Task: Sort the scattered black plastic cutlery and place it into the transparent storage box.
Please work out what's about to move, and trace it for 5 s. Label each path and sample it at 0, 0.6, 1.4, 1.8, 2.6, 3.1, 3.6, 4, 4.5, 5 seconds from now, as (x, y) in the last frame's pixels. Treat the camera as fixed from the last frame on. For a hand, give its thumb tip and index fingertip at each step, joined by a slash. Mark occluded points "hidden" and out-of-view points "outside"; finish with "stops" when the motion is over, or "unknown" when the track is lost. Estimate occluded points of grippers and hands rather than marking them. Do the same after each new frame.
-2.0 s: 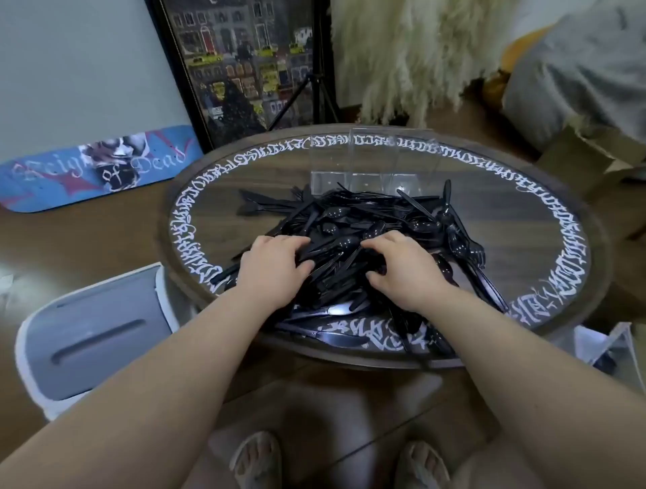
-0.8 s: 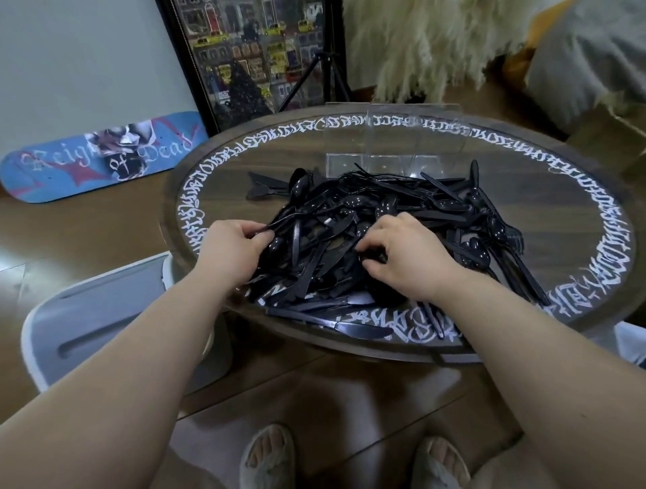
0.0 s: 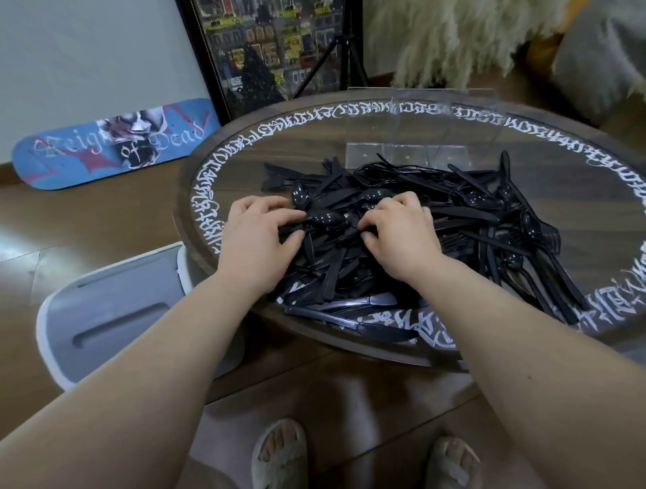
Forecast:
bunch of black plastic knives: (353, 325) (350, 319) (350, 280) (353, 225) (377, 215) (382, 210) (392, 221) (396, 220) (431, 128) (389, 43)
left hand: (300, 227)/(303, 211) (334, 322)/(330, 299) (360, 280)/(349, 271) (341, 237)/(344, 249) (372, 222)/(365, 239) (378, 222)/(379, 239) (384, 220)/(383, 248) (398, 233)/(377, 252) (388, 144)/(380, 138) (341, 108)/(351, 95)
right hand: (361, 225)/(355, 220) (407, 281)/(399, 273) (453, 254)/(440, 241) (487, 191)/(481, 221) (425, 215)/(435, 218) (430, 195)/(431, 192) (425, 190)/(446, 186) (429, 181)/(435, 183) (451, 102)/(456, 99) (384, 16)/(391, 21)

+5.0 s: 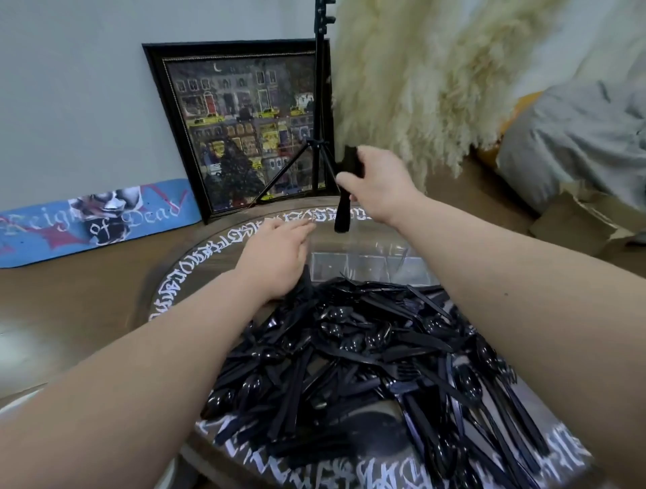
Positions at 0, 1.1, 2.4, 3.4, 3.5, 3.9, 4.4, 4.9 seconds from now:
bunch of black plastic knives: (346, 189) (324, 236) stops
bunch of black plastic knives: (338, 436) (338, 436) (356, 431) (364, 417) (365, 415) (364, 410) (368, 406) (383, 398)
left hand: (304, 238)/(314, 222) (331, 371)/(337, 334) (336, 433)/(332, 414) (343, 418)/(348, 418) (348, 416)/(355, 425) (362, 406)/(374, 425) (347, 395)/(365, 411) (383, 381)/(369, 406)
right hand: (339, 172)/(346, 177) (377, 355)/(371, 345) (376, 433)/(377, 410) (396, 397)/(400, 385) (399, 392)/(406, 374) (399, 387)/(399, 364) (408, 385)/(418, 384) (416, 377)/(418, 372)

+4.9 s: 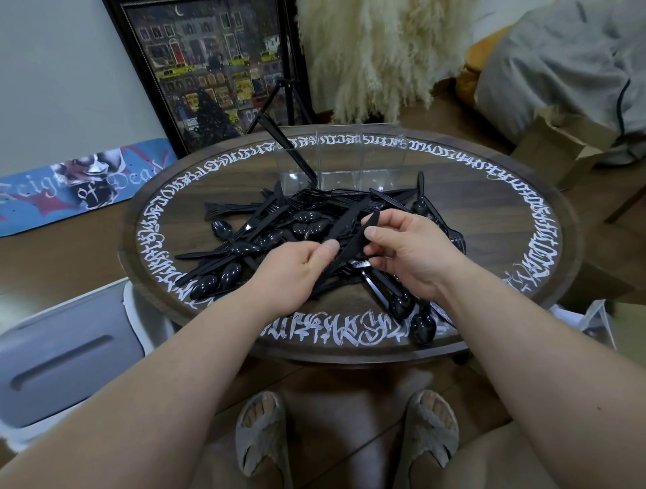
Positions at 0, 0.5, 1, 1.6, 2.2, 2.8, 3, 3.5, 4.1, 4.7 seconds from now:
bunch of black plastic knives: (335, 250) (347, 252) (351, 248) (381, 251) (377, 238) (379, 229) (369, 221) (344, 231) (334, 225) (320, 72)
left hand: (333, 234)/(328, 267) (352, 268)/(328, 297) (347, 250)/(347, 259) (381, 259)/(375, 267) (375, 243)/(367, 260) (368, 240)/(367, 259) (355, 235)/(356, 255) (330, 240)/(336, 264) (321, 235)/(325, 258) (252, 119)/(240, 112)
right hand: (362, 232)/(362, 224) (363, 228)/(366, 211) (432, 263)/(429, 266) (446, 280)/(463, 279) (458, 268)/(456, 267) (380, 242)/(385, 246) (362, 240)/(369, 236) (375, 208)/(378, 197) (349, 207)/(341, 205) (331, 46)/(322, 37)

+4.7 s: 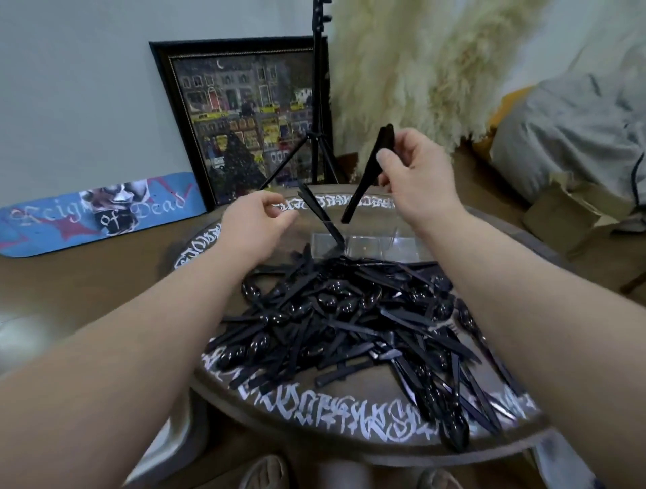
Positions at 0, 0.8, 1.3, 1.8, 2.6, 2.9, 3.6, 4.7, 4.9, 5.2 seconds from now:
bunch of black plastic knives: (368, 175) (325, 218) (325, 211) (323, 216) stops
bunch of black plastic knives: hidden hidden hidden hidden hidden (423, 328) (439, 344) (428, 331) (427, 332) (416, 314)
left hand: (296, 206)/(283, 194) (307, 202)/(313, 193) (298, 203)/(308, 187) (310, 199)/(315, 183) (369, 303)/(363, 280) (415, 359)/(407, 308) (401, 351)/(409, 324) (414, 329)/(420, 314) (414, 328)/(420, 310) (399, 311)/(395, 303)
right hand: (382, 155)/(376, 151) (317, 203)/(314, 190) (320, 191)/(321, 196) (316, 197)/(308, 187) (406, 297)/(406, 275) (461, 333)/(458, 314) (470, 357)/(469, 339) (442, 340)/(431, 321) (441, 336)/(434, 331) (441, 316)/(445, 304)

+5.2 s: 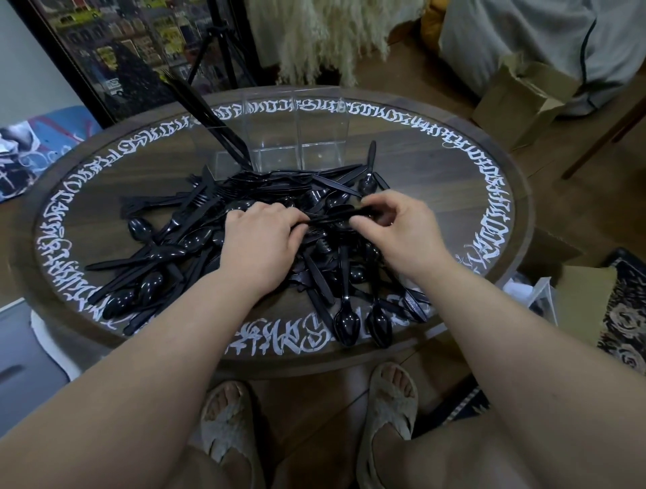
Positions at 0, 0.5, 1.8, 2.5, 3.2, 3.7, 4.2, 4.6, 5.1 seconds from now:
bunch of black plastic knives: (325, 218) (260, 195) (293, 206) (333, 223) (282, 212) (257, 253) (274, 259) (276, 250) (264, 250)
pile of black plastic cutlery: (264, 238) (268, 238) (275, 242) (279, 244) (282, 235) (281, 234) (282, 229) stops
left hand: (305, 218)/(305, 211) (245, 208)/(251, 198) (288, 227)/(280, 229) (344, 230)/(327, 209) (283, 244)/(275, 231) (258, 295)/(240, 286) (280, 285)/(274, 266) (287, 285)/(268, 240) (276, 282)/(260, 273)
right hand: (351, 215)/(357, 202) (346, 218)/(340, 198) (395, 226)/(397, 203) (404, 253)/(425, 206) (361, 257)/(354, 227) (339, 268)/(332, 236) (359, 255)/(337, 238) (305, 277)/(310, 249) (308, 281)/(304, 251)

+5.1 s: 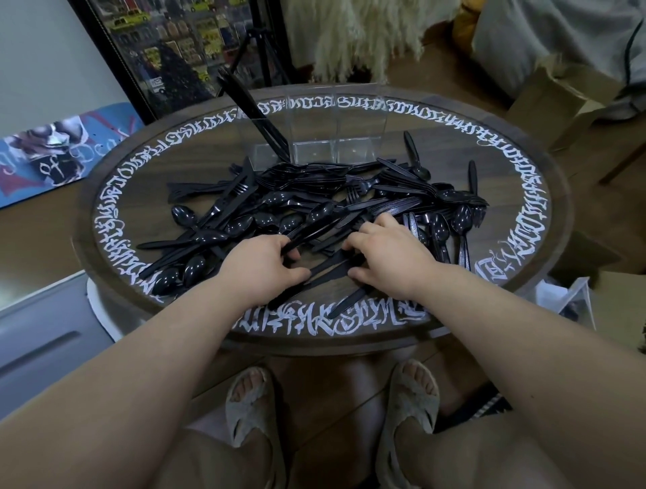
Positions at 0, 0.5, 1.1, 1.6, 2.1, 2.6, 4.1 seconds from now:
bunch of black plastic knives: (301, 237) (303, 236) (310, 238) (307, 230) (305, 226) (305, 225) (296, 152)
left hand: (311, 268)/(297, 259) (288, 238)/(292, 245) (294, 242)/(298, 258) (295, 237)/(296, 254) (287, 228)/(291, 243) (289, 218)/(294, 243) (269, 167)/(267, 146)
right hand: (342, 268)/(339, 240) (341, 264)/(342, 251) (341, 238)/(345, 228) (326, 229)/(338, 206) (331, 207)/(334, 201) (324, 208)/(332, 201) (318, 135)/(316, 127)

